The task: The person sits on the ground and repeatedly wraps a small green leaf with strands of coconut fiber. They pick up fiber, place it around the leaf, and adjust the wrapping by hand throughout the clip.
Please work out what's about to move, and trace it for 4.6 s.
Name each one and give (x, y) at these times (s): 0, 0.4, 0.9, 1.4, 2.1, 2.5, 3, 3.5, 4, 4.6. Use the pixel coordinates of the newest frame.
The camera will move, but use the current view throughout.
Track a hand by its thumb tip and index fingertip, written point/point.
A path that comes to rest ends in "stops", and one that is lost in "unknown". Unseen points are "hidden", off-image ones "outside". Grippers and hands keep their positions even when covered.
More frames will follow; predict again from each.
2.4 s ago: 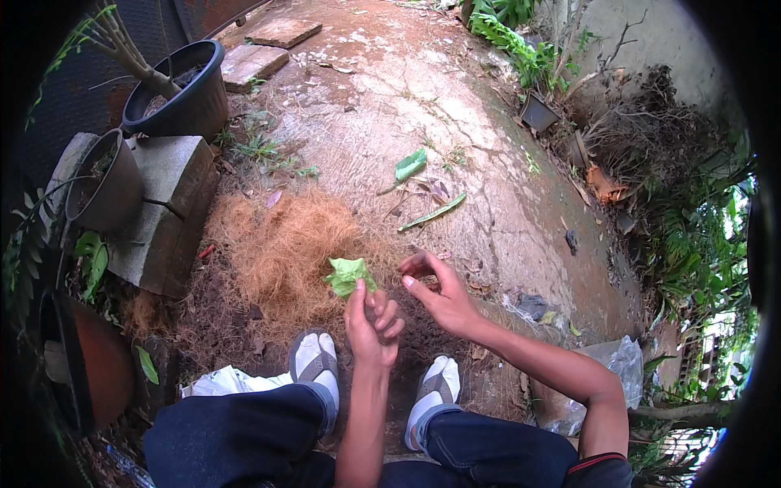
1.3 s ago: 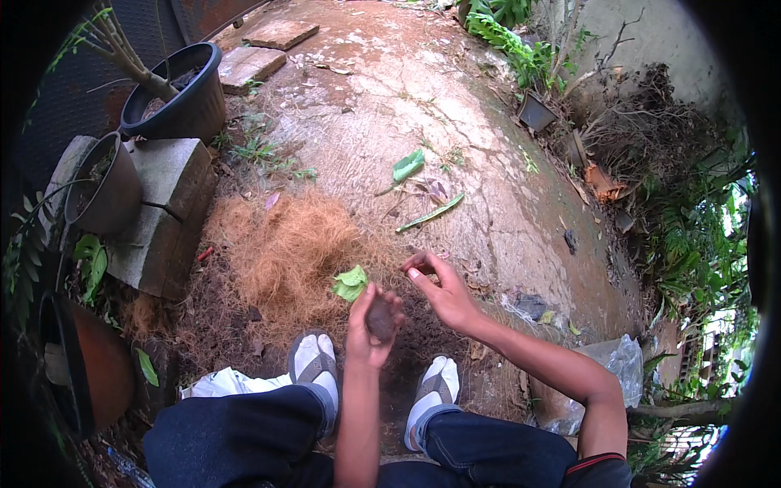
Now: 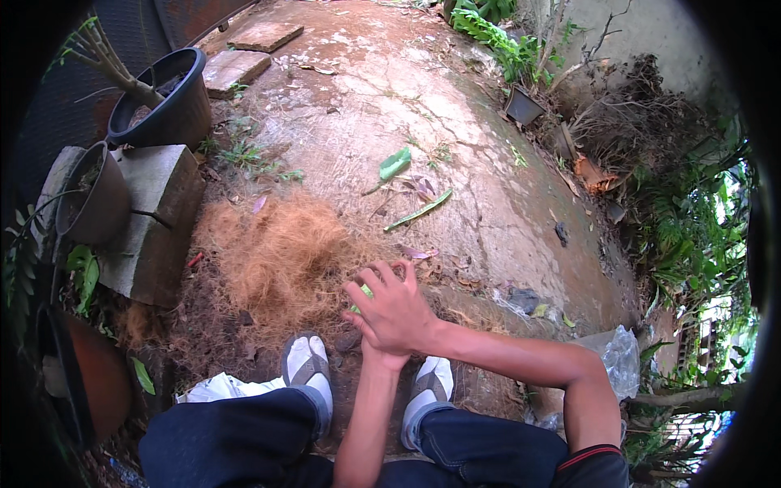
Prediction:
green leafy seedling with soil ball: (362, 295) (359, 292) (354, 298) (360, 300) (384, 298) (377, 294) (378, 289) (374, 297) (378, 302) (382, 297)
left hand: (360, 305)/(389, 286) (356, 290)/(386, 277) (362, 283)/(369, 293) (376, 287)/(375, 305) (389, 300)/(409, 290) (379, 290)/(396, 295) (376, 286)/(381, 308) (375, 309)/(387, 309) (379, 293)/(386, 300) (388, 296)/(405, 291)
right hand: (347, 315)/(352, 285) (371, 277)/(370, 264) (397, 272)/(394, 262) (411, 333)/(409, 312) (395, 303)/(401, 282) (443, 297)/(438, 285) (404, 308)/(407, 290) (399, 302)/(403, 288) (419, 304)/(419, 289) (400, 291)/(403, 277)

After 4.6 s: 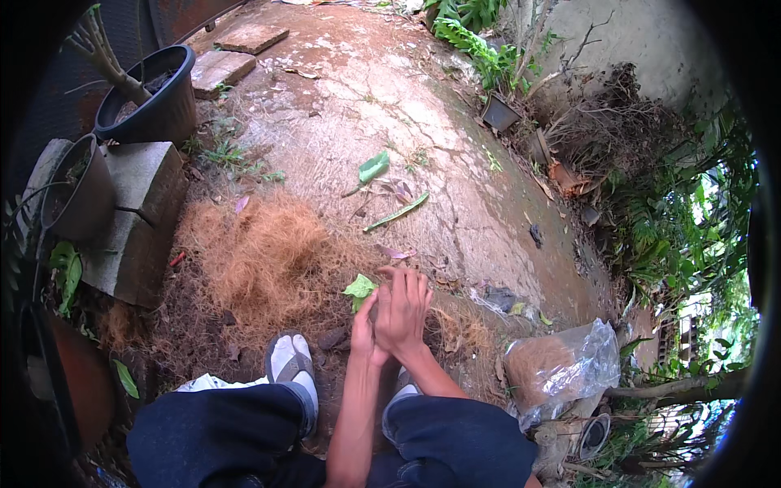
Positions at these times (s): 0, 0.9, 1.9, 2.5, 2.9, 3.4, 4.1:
green leafy seedling with soil ball: (365, 293) (367, 291) (365, 294) (355, 296) (350, 296) (361, 291) (356, 287)
left hand: (370, 292)/(387, 287) (376, 290)/(388, 283) (366, 288)/(378, 287) (361, 289)/(379, 290) (359, 288)/(369, 290) (370, 290)/(384, 288) (357, 289)/(370, 290)
right hand: (384, 285)/(386, 272) (387, 291)/(386, 277) (395, 288)/(396, 274) (388, 282)/(392, 270) (380, 289)/(382, 274) (401, 277)/(399, 272) (377, 294)/(383, 276)

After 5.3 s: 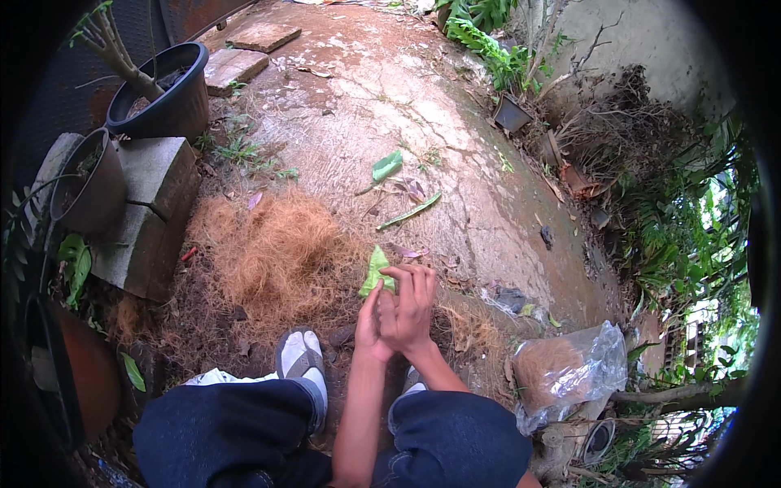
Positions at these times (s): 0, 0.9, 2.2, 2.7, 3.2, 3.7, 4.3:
green leafy seedling with soil ball: (379, 281) (394, 288) (252, 330) (245, 340) (249, 342) (249, 342) (254, 333)
left hand: (374, 288)/(391, 284) (403, 289)/(415, 284) (263, 310)/(271, 318) (253, 321)/(260, 324) (256, 323)/(263, 327) (257, 324)/(265, 328) (259, 320)/(267, 319)
right hand: (382, 290)/(390, 271) (410, 286)/(414, 268) (338, 308)/(330, 306) (300, 293)/(286, 286) (284, 285)/(265, 275) (279, 279)/(246, 254) (262, 222)/(263, 217)

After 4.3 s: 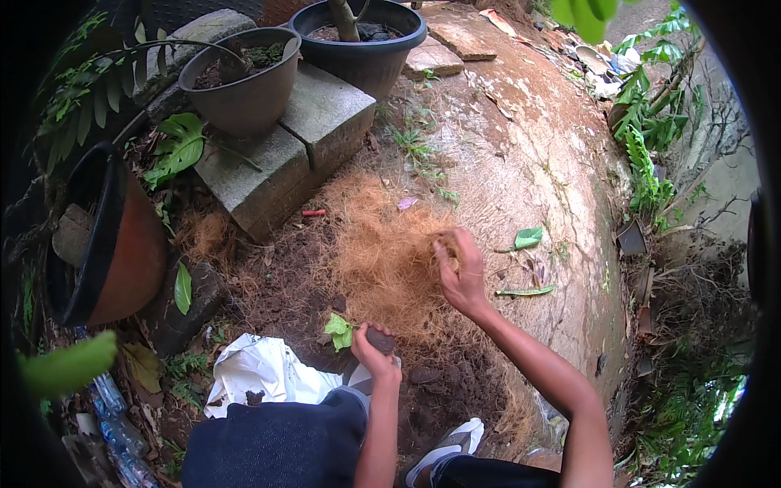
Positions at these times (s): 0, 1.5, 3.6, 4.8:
right hand: (435, 245)/(435, 239) (424, 274)/(416, 246) (401, 290)/(404, 275) (388, 292)/(398, 258)

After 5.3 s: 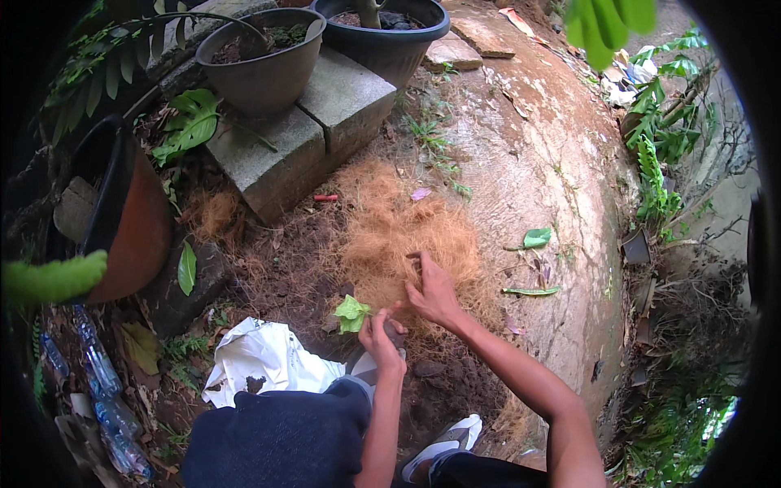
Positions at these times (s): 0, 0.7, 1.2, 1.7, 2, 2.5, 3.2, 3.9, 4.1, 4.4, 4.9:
green leafy seedling with soil ball: (359, 317) (356, 321) (354, 321) (362, 317) (353, 321) (360, 317) (358, 316) (353, 320) (352, 322) (361, 315) (365, 275)
tuft of brown coconut fiber: hidden hidden hidden hidden (439, 253) (440, 269) (435, 274) (437, 275) (434, 275) (442, 274) (444, 266)
left hand: (381, 311)/(385, 315) (373, 315)/(382, 318) (370, 315)/(379, 319) (381, 314)/(390, 317) (367, 315)/(378, 313) (366, 311)/(376, 303) (370, 305)/(384, 316) (360, 305)/(376, 323) (357, 307)/(372, 322) (372, 303)/(380, 305) (371, 258)/(387, 273)
right hand: (414, 281)/(416, 257) (413, 284)/(418, 256) (421, 273)/(417, 243) (438, 266)/(428, 248) (430, 256)/(429, 239) (435, 275)/(439, 262) (428, 280)/(436, 265) (430, 284)/(436, 276) (427, 284)/(433, 276) (434, 281)/(439, 270) (439, 272)/(444, 261)

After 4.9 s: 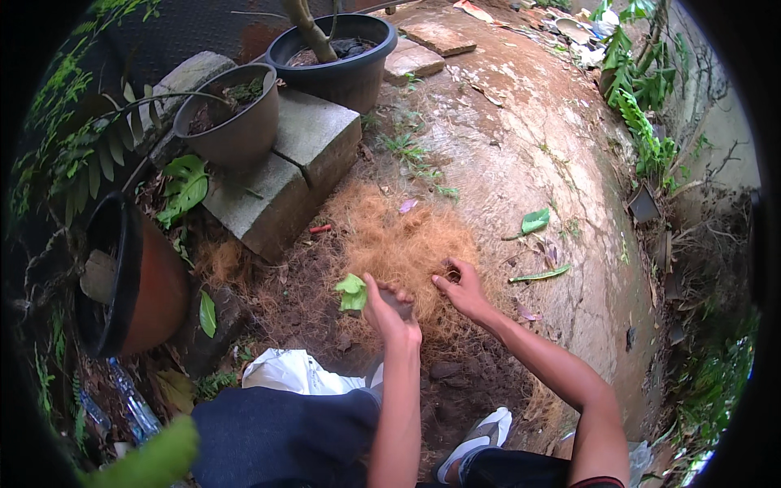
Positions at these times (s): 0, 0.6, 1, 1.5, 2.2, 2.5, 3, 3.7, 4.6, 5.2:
green leafy seedling with soil ball: (361, 294) (368, 287) (359, 284) (361, 285) (360, 288) (361, 286) (371, 278) (362, 287) (362, 286) (369, 285)
tuft of brown coconut fiber: (439, 271) (428, 278) (398, 299) (397, 296) (402, 295) (400, 299) (405, 296) (396, 300) stops
left hand: (363, 278)/(381, 288) (374, 277)/(385, 275) (360, 286)/(377, 269) (368, 289)/(377, 272) (394, 288)/(371, 281) (385, 291)/(373, 279) (386, 288)/(391, 262) (373, 289)/(383, 269) stops
right hand: (434, 277)/(439, 266) (436, 278)/(434, 266) (423, 315)/(410, 295) (416, 302)/(409, 286) (414, 304)/(411, 270) (412, 311)/(403, 283) (415, 311)/(411, 278) (413, 309)/(403, 295) stops

